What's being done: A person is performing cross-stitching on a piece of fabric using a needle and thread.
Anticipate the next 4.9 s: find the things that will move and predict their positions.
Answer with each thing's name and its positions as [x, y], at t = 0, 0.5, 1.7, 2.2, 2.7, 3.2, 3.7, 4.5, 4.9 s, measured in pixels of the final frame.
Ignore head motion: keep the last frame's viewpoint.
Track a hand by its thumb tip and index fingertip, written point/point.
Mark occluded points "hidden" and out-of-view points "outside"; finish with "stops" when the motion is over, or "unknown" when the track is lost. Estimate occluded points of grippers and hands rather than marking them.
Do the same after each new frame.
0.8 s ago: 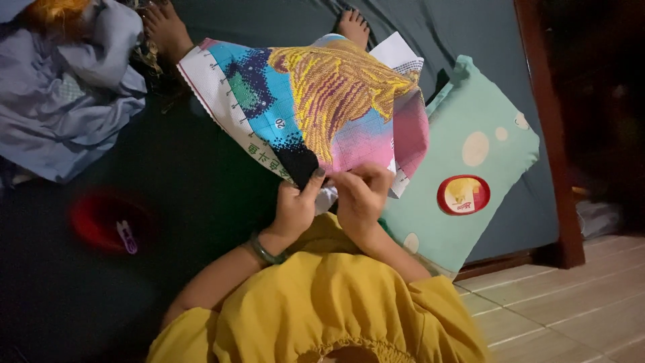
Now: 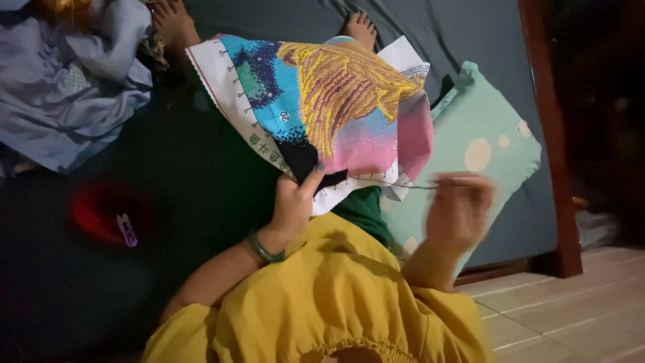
needle with dark thread: [435, 186] [332, 181] [329, 180] [329, 180] [357, 177] [496, 188] [328, 189] [333, 181] [331, 181]
left hand: [322, 167]/[322, 156] [326, 173]/[324, 161] [333, 168]/[322, 157] [333, 167]/[326, 159] [320, 174]/[321, 174] [322, 169]/[322, 183] [326, 174]/[325, 166] [325, 180]/[325, 182] [331, 171]/[327, 162]
right hand: [437, 195]/[442, 188] [337, 184]/[336, 179] [335, 180]/[335, 179] [334, 178]/[340, 175] [389, 182]/[387, 190] [525, 185]/[527, 186] [333, 194]/[334, 184] [337, 185]/[337, 179] [335, 183]/[335, 181]

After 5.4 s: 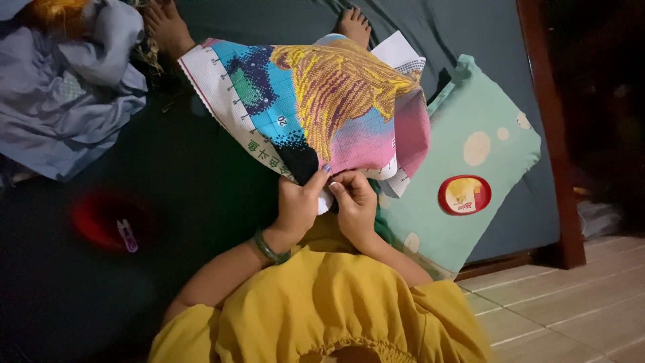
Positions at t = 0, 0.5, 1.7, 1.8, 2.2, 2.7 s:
right hand: [335, 181]/[335, 181] [335, 171]/[334, 167] [335, 193]/[331, 190] [335, 189]/[332, 182] stops

